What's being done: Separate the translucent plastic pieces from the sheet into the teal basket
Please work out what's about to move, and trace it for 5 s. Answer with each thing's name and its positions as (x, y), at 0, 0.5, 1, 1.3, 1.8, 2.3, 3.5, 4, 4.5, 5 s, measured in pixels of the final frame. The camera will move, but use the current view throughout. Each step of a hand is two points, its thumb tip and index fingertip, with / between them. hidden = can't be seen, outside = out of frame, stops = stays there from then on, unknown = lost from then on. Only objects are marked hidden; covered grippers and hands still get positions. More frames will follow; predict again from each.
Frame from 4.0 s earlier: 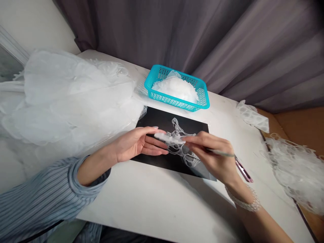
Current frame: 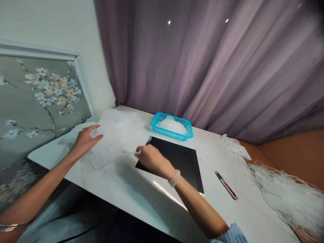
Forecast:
white-handled tweezers: (136, 153) (144, 136) (150, 112) (158, 109) (177, 126) (187, 112) (236, 125) (318, 150) (232, 133) (159, 148)
translucent molded plastic sheet: hidden hidden (131, 135) (156, 151) (162, 147) (193, 166) (204, 168) (222, 161) (190, 169) (172, 164)
second translucent molded plastic sheet: hidden hidden (113, 140) (129, 151) (143, 146) (177, 156) hidden hidden hidden (119, 155)
right hand: (134, 158)/(136, 155) (145, 142)/(147, 137) (151, 115)/(148, 113) (155, 117)/(157, 109) (172, 131)/(169, 135) (190, 118)/(192, 128) (244, 130)/(232, 127) outside/(323, 147) (234, 141)/(231, 142) (162, 148)/(161, 147)

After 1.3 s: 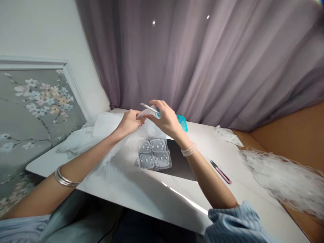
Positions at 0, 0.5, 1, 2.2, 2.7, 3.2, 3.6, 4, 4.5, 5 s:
white-handled tweezers: (150, 108) (171, 122) (174, 108) (220, 115) (292, 129) (222, 123) (157, 145) (143, 156) (159, 132) (149, 150)
translucent molded plastic sheet: (152, 147) (158, 143) (185, 156) (193, 156) (214, 149) (187, 161) (170, 159) (175, 162) (180, 161) (173, 158)
second translucent molded plastic sheet: (127, 150) (140, 143) (171, 147) hidden hidden hidden (119, 156) (121, 160) (119, 161) (122, 165)
left hand: (148, 117)/(146, 121) (146, 113)/(149, 96) (170, 116)/(170, 122) unknown
right hand: (149, 116)/(150, 107) (166, 127)/(163, 131) (178, 113)/(180, 121) (227, 119)/(217, 117) (298, 132)/(297, 126) (224, 130)/(222, 132) (160, 144)/(158, 144) (147, 152)/(146, 152) (162, 136)/(162, 137) (148, 150)/(148, 154)

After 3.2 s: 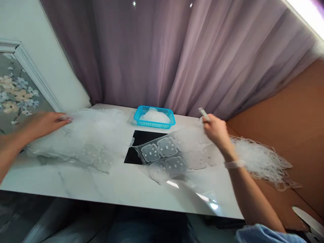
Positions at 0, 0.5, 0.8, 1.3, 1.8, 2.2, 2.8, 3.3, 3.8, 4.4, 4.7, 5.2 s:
white-handled tweezers: (205, 115) (146, 139) (132, 152) (147, 127) (137, 146) (135, 138) (156, 129) (172, 122) (185, 131) (188, 142) (186, 145) (189, 141)
translucent molded plastic sheet: (175, 152) (159, 152) (164, 154) (168, 153) (162, 151) (165, 154) (161, 150) (158, 146) stops
second translucent molded plastic sheet: hidden (105, 155) (108, 159) (106, 161) (109, 164) stops
right hand: (206, 121)/(205, 122) (149, 139)/(147, 139) (135, 148)/(135, 148) (150, 131)/(150, 132) (137, 146)/(137, 150) (135, 139)/(136, 140) unknown

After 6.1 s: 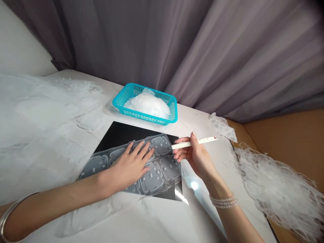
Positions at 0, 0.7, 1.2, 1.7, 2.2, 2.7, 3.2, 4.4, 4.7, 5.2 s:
white-handled tweezers: (193, 142) (175, 144) (174, 151) (172, 154) (161, 173) (153, 171) (191, 144) (179, 178) (169, 165) (193, 168)
translucent plastic piece: (160, 145) (160, 145) (160, 145) (160, 145) (160, 145) (160, 145) (167, 140) (151, 164) (150, 158) (150, 152)
left hand: (149, 166)/(154, 151) (150, 167)/(153, 151) (148, 168)/(152, 153) (148, 168)/(152, 153) (147, 168)/(150, 153) (147, 168)/(152, 152) (147, 167)/(152, 151) (152, 165)/(149, 168) (150, 154)/(150, 162) (150, 145)/(159, 145)
right hand: (191, 131)/(177, 142) (160, 141)/(160, 147) (157, 147)/(155, 148) (155, 150)/(155, 155) (153, 156)/(148, 151) (152, 153)/(148, 145) (180, 138)/(176, 132) (154, 155)/(173, 161) (169, 150)/(174, 158) (160, 149)/(181, 156)

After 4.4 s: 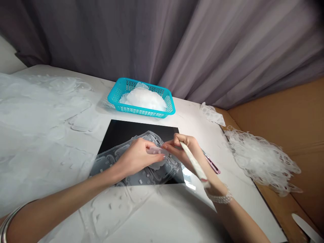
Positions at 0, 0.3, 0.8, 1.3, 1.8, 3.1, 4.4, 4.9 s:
white-handled tweezers: (192, 161) (176, 154) (203, 150) (208, 144) (210, 152) (211, 146) (169, 93) (201, 167)
translucent plastic piece: (158, 155) (156, 151) (156, 145) (158, 144) (159, 142) (161, 139) hidden hidden
left hand: (163, 155)/(159, 159) (159, 145)/(160, 153) (159, 136)/(167, 135) (154, 133)/(163, 133) (152, 126)/(160, 136) (147, 135)/(159, 127) (146, 125)/(151, 126) (161, 173)/(170, 162)
right hand: (165, 145)/(183, 148) (174, 140)/(181, 146) (170, 139)/(189, 142) (172, 137)/(191, 141) (176, 137)/(193, 141) (181, 133)/(192, 139) (168, 88)/(173, 95) (179, 155)/(174, 151)

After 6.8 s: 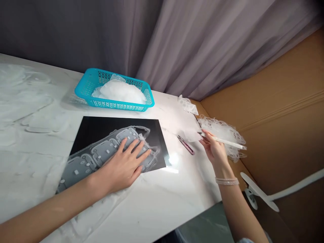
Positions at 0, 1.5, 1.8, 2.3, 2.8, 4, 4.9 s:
white-handled tweezers: (223, 140) (185, 136) (185, 136) (189, 136) (192, 135) (168, 84) (161, 143)
translucent molded plastic sheet: (104, 161) (104, 161) (104, 161) (104, 161) (104, 161) (104, 161) (112, 161)
translucent plastic piece: (191, 128) (147, 138) (147, 139) (147, 139) (146, 138) (135, 91) hidden
left hand: (142, 163)/(151, 150) (141, 135)/(143, 141) (141, 135)/(142, 141) (138, 132)/(143, 134) (139, 137)/(139, 118) (115, 116)/(120, 106) (132, 127)/(136, 128)
right hand: (207, 130)/(201, 129) (170, 131)/(164, 128) (171, 131)/(164, 129) (175, 133)/(170, 136) (176, 133)/(176, 139) (154, 86)/(150, 88) (156, 145)/(158, 144)

